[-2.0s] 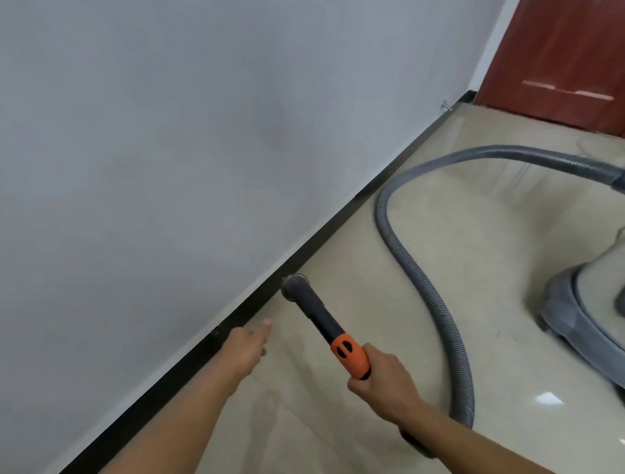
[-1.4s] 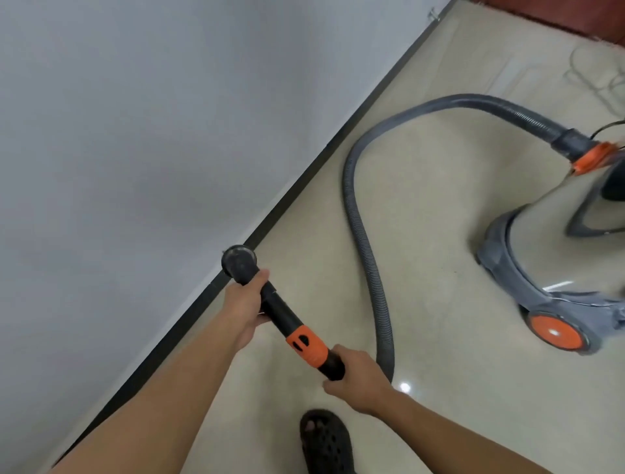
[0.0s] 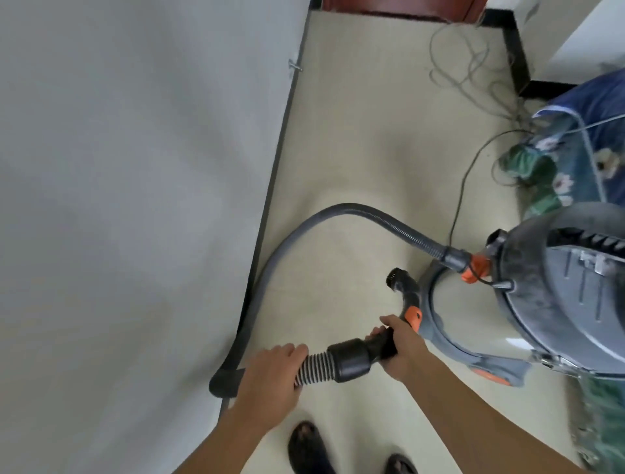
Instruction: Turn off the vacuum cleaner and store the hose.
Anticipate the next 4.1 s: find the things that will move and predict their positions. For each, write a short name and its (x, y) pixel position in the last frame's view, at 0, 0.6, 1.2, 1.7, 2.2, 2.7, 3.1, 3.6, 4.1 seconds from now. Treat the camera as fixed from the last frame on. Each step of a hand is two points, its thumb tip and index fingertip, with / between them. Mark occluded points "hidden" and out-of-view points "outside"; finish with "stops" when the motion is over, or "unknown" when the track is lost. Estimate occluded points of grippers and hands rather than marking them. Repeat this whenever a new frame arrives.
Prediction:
grey ribbed vacuum hose with brush nozzle: (230, 371) (317, 318) (519, 326) (514, 311) (500, 303) (497, 293) (491, 292) (497, 291) (534, 302)
left hand: (303, 388)/(305, 365) (418, 323)/(423, 324) outside/(593, 357) (601, 372)/(572, 347) (590, 369)/(568, 342) (586, 359)/(570, 335) (580, 356)/(565, 332) (581, 358)/(569, 330) outside/(610, 343)
right hand: (374, 324)/(383, 326) (542, 388)/(551, 396) outside outside outside outside outside outside outside

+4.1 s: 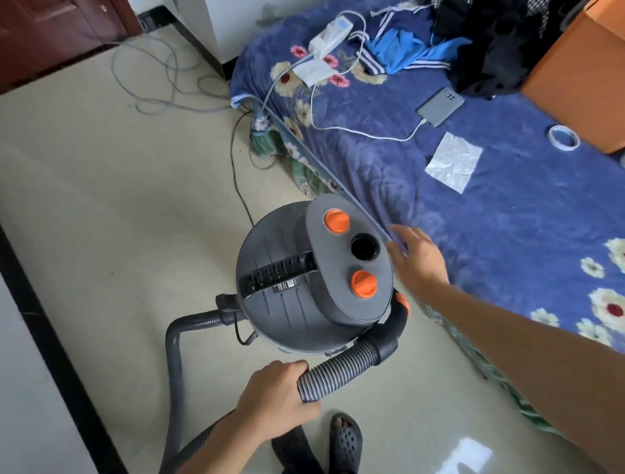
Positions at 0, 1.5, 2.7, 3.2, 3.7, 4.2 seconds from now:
grey ribbed vacuum hose with brush nozzle: (207, 435) (372, 187) (232, 159) (226, 216) (216, 259) (222, 300)
left hand: (314, 401)/(293, 390) (243, 187)/(260, 223) (156, 179)/(139, 164) (182, 278)/(171, 280) (208, 328)/(196, 341) (236, 340)/(247, 365)
right hand: (392, 245)/(391, 229) (423, 198)/(418, 178) (296, 181)/(299, 163) (280, 196)/(287, 189) (250, 359)/(261, 357) (288, 437)/(316, 443)

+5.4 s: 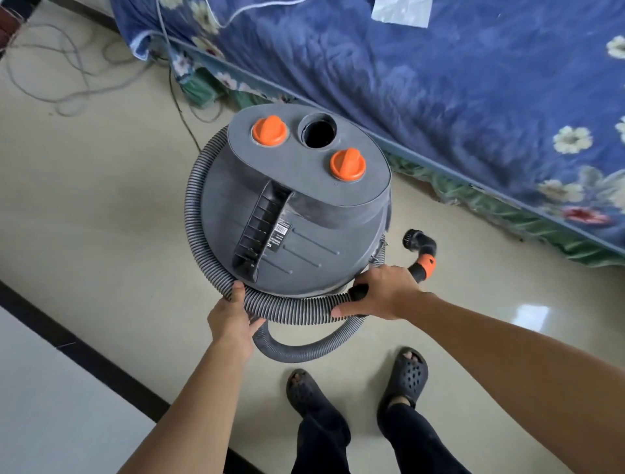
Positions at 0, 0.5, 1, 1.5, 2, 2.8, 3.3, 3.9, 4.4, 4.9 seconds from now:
grey ribbed vacuum hose with brush nozzle: (203, 256) (204, 249) (202, 259) (155, 286) (29, 196) outside outside outside outside outside
grey canister vacuum cleaner with orange knobs: (293, 200) (293, 200) (295, 210) (256, 232) (159, 250) (45, 172) (2, 108) outside outside outside
left hand: (239, 281)/(247, 295) (238, 280)/(247, 291) (239, 288)/(245, 304) (184, 306)/(189, 318) (50, 255)/(36, 270) outside outside outside outside outside
right hand: (332, 310)/(367, 298) (370, 284)/(373, 294) (412, 194)/(393, 202) (338, 199)/(337, 225) (187, 183)/(207, 170) (21, 121)/(103, 121) outside outside outside outside

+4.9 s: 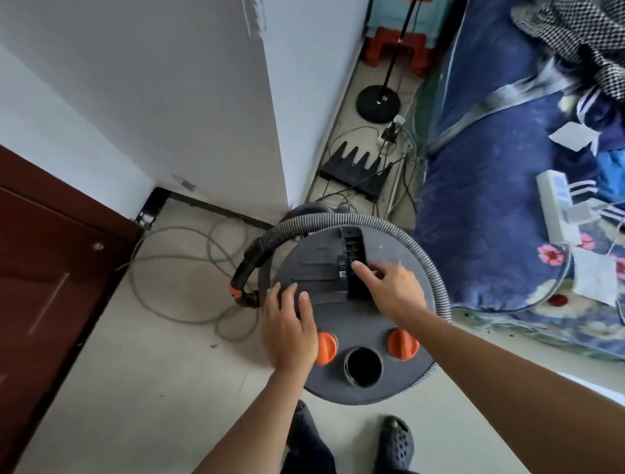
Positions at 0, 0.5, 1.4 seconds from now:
grey ribbed vacuum hose with brush nozzle: (366, 221) (357, 212) (394, 136)
grey canister vacuum cleaner with orange knobs: (350, 311) (349, 307) (372, 211)
left hand: (302, 292)/(296, 289) (272, 318)/(295, 340) (332, 176)/(323, 183)
right hand: (357, 262)/(367, 282) (330, 252)/(340, 250) (371, 153)/(374, 162)

